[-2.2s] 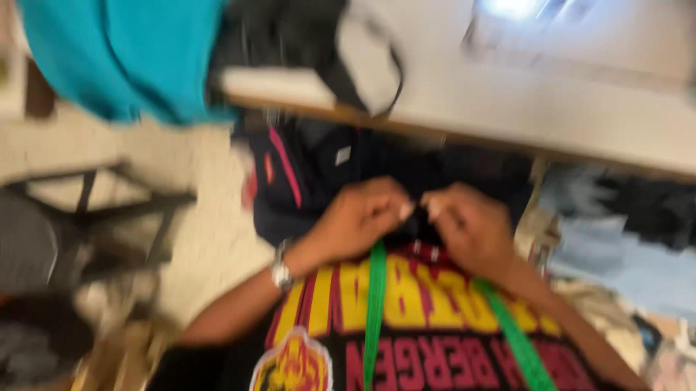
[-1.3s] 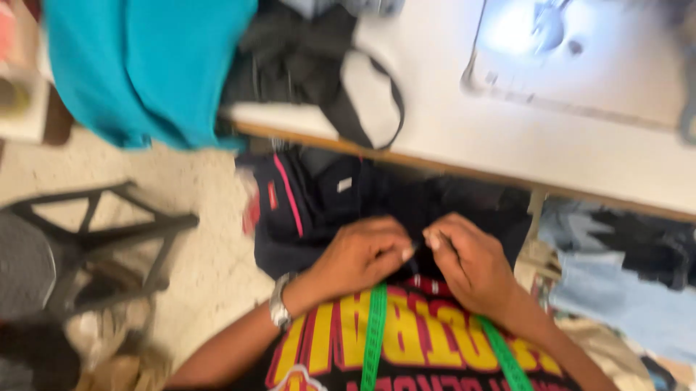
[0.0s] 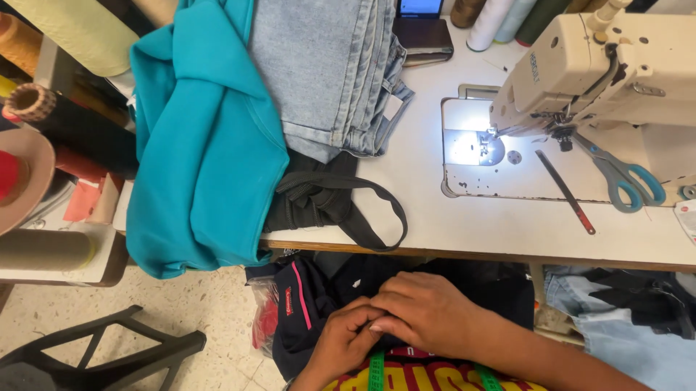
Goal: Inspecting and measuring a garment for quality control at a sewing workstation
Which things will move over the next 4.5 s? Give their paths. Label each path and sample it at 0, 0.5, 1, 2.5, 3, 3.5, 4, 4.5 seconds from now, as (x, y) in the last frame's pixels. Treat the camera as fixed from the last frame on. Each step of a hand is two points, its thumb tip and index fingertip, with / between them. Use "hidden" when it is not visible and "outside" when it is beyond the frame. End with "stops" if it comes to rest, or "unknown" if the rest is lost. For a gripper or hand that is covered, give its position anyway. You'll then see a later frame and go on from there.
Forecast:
navy garment with pink piping: (375, 291) (398, 300) (403, 303) (409, 309) (409, 307) (390, 300) (385, 301) (380, 299)
left hand: (385, 322)/(388, 322) (411, 328)/(411, 327) (415, 334)/(414, 334) (424, 340)/(422, 340) (425, 340)/(422, 340) (416, 332)/(422, 333) (414, 332)/(422, 333) (407, 334)/(412, 321)
right hand: (374, 323)/(377, 306) (421, 319)/(410, 316) (432, 323)/(425, 325) (434, 334)/(424, 335) (437, 330)/(428, 326) (430, 324)/(423, 318) (427, 319)/(422, 317) (431, 310)/(421, 310)

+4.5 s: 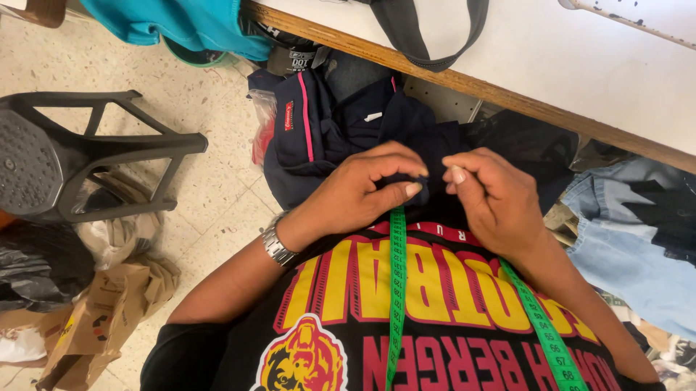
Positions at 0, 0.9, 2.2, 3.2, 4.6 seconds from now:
navy garment with pink piping: (397, 136) (385, 215) (378, 257) (346, 268) (367, 217)
left hand: (417, 185)/(429, 172) (315, 220)/(297, 199) (342, 267)/(345, 233) (319, 292)/(354, 318) (365, 256)/(380, 258)
right hand: (456, 167)/(443, 164) (425, 215)/(453, 199) (443, 216)/(456, 201) (402, 264)/(380, 222) (372, 276)/(376, 274)

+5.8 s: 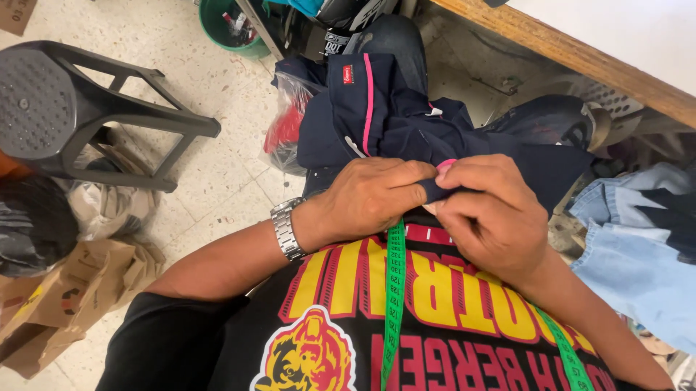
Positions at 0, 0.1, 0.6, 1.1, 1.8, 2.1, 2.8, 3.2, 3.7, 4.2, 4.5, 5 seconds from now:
navy garment with pink piping: (424, 136) (423, 136) (417, 140) (426, 141) (412, 135) (410, 134) (417, 135) (416, 135) (416, 136) (416, 136) (413, 136) (407, 136)
left hand: (424, 186)/(435, 187) (424, 188)/(431, 190) (423, 191)/(431, 194) (427, 187)/(416, 188) (421, 182)/(412, 187) (419, 191)/(418, 182) (420, 184)/(420, 184) (423, 190)/(426, 188) (421, 190)/(427, 188) (422, 190)/(430, 188) (423, 190)/(426, 188) (427, 199)/(432, 197)
right hand: (436, 192)/(441, 204) (435, 195)/(439, 200) (441, 199)/(436, 203) (643, 224)/(619, 242) (434, 163)/(438, 148) (435, 159)/(433, 155) (432, 178)/(433, 171) (431, 184)/(427, 181) (430, 191)/(426, 186) (430, 193)/(426, 192) (437, 189)/(435, 172) (450, 201)/(448, 201)

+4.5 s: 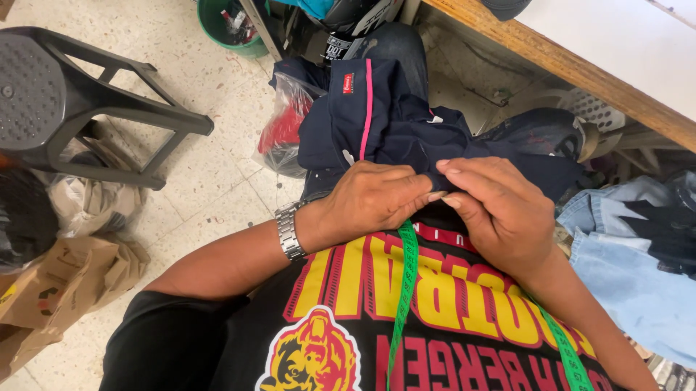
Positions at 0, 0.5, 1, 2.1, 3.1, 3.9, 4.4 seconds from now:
navy garment with pink piping: (422, 139) (417, 138) (430, 141) (421, 143) (452, 162) (586, 187) (468, 157)
left hand: (430, 193)/(433, 191) (434, 202)/(438, 200) (431, 187)/(431, 187) (434, 189)/(424, 187) (406, 154)/(410, 122) (386, 86)/(393, 18) (352, 69)/(354, 49)
right hand: (445, 192)/(443, 175) (460, 203)/(455, 204) (445, 201)/(440, 210) (462, 204)/(451, 215) (482, 139)/(506, 127) outside (605, 191)/(627, 175)

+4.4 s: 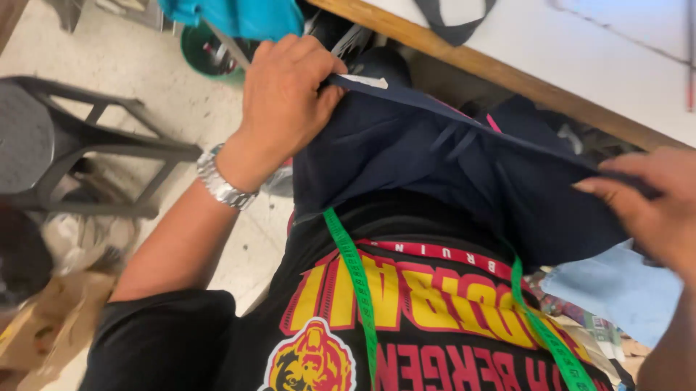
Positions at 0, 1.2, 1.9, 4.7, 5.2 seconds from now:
left hand: (336, 90)/(336, 72) (359, 163)/(378, 155) (364, 165)/(378, 160) unknown
right hand: (583, 186)/(602, 169) (524, 245)/(517, 235) (537, 250)/(535, 244) unknown

